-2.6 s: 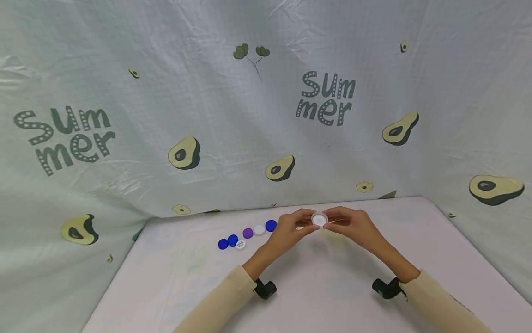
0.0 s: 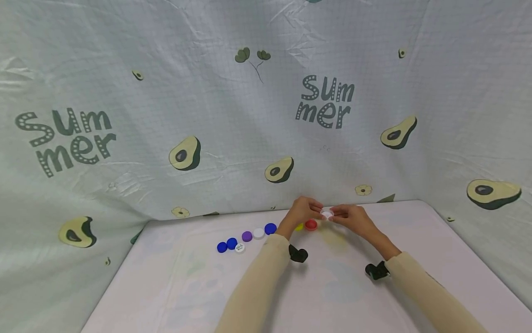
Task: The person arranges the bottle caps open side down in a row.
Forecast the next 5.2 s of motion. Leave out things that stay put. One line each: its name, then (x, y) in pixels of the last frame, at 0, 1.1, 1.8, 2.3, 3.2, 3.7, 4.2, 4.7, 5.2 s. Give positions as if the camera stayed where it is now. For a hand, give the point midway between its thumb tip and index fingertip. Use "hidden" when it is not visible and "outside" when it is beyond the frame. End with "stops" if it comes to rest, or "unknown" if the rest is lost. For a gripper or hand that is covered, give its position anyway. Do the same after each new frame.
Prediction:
left hand: (321, 213) (320, 221) (277, 218) (261, 226) (262, 223) (266, 227) (266, 228) (267, 227) (270, 226)
right hand: (327, 215) (326, 222) (300, 224) (273, 225) stops

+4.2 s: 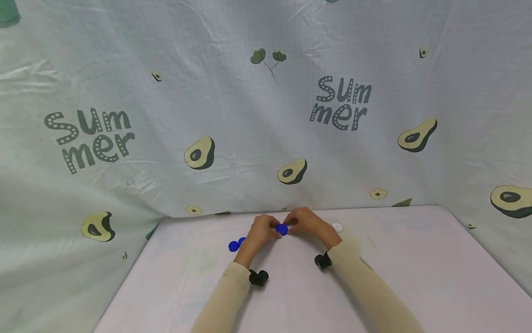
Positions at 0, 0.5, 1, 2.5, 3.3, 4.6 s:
large blue bottle cap: (282, 229) (283, 229) (285, 227) (310, 230) (322, 224) (348, 216)
left hand: (277, 230) (278, 229) (281, 228) (305, 229) (316, 224) (341, 218)
right hand: (283, 229) (284, 229) (286, 229) (311, 231) (325, 225) (346, 217)

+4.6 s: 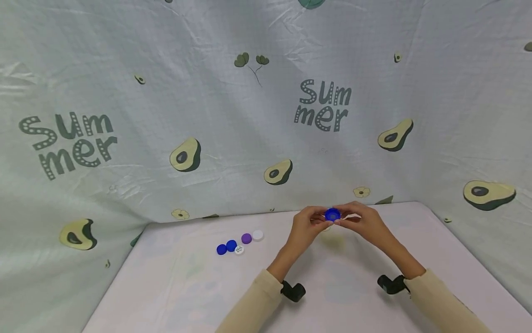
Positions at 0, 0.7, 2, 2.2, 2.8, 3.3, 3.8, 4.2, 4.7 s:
left hand: (326, 217) (331, 215) (333, 222) (333, 223) (319, 215) (270, 221) (247, 232) stops
right hand: (331, 216) (337, 215) (339, 222) (339, 224) (339, 223) (308, 227) (281, 232) (270, 233) (259, 234)

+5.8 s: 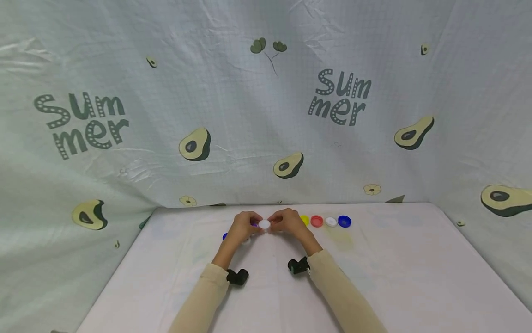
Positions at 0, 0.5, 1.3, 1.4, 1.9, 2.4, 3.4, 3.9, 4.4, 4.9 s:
white bottle cap: (264, 224) (269, 219) (274, 219) (275, 219) (291, 221) (305, 211) (311, 212) (311, 217) (309, 223) (310, 225)
left hand: (260, 226) (264, 221) (269, 220) (271, 221) (285, 222) (299, 215) (306, 213) (305, 218) (304, 224) (304, 225)
right hand: (266, 226) (269, 221) (274, 220) (276, 220) (292, 223) (307, 215) (312, 213) (310, 218) (310, 225) (310, 226)

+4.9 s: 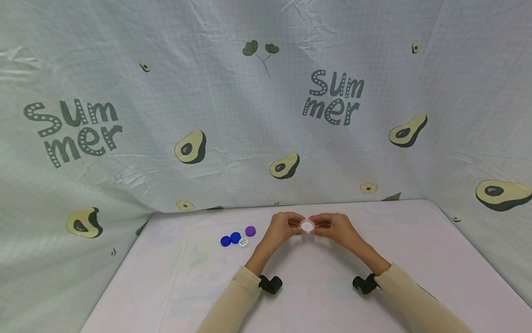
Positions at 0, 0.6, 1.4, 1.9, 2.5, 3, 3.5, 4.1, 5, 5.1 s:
left hand: (301, 226) (297, 229) (296, 232) (296, 233) (258, 237) (224, 238) (221, 242) (218, 242) (218, 235) (217, 233)
right hand: (307, 227) (304, 229) (302, 232) (302, 233) (289, 240) (255, 245) (233, 241) (225, 239) (224, 234) (223, 233)

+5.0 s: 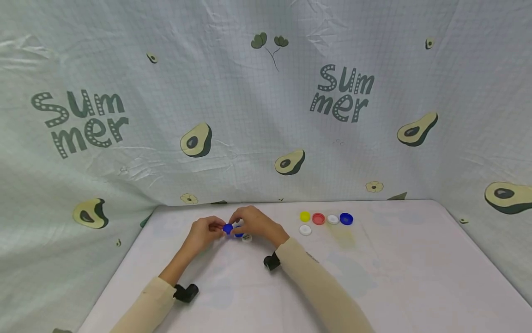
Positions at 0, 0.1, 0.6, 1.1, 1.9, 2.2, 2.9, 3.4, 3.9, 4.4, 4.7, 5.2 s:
small blue bottle cap: (228, 228) (228, 227) (231, 222) (244, 222) (283, 224) (293, 222) (305, 215) (307, 214) (311, 215) (318, 218) (318, 219) (320, 222)
left hand: (222, 230) (221, 228) (225, 223) (239, 222) (277, 226) (287, 223) (296, 212) (302, 215) (306, 217) (312, 220) (313, 221) (315, 223)
right hand: (228, 229) (227, 228) (231, 224) (244, 223) (281, 226) (292, 224) (304, 215) (307, 216) (310, 218) (317, 220) (317, 221) (318, 224)

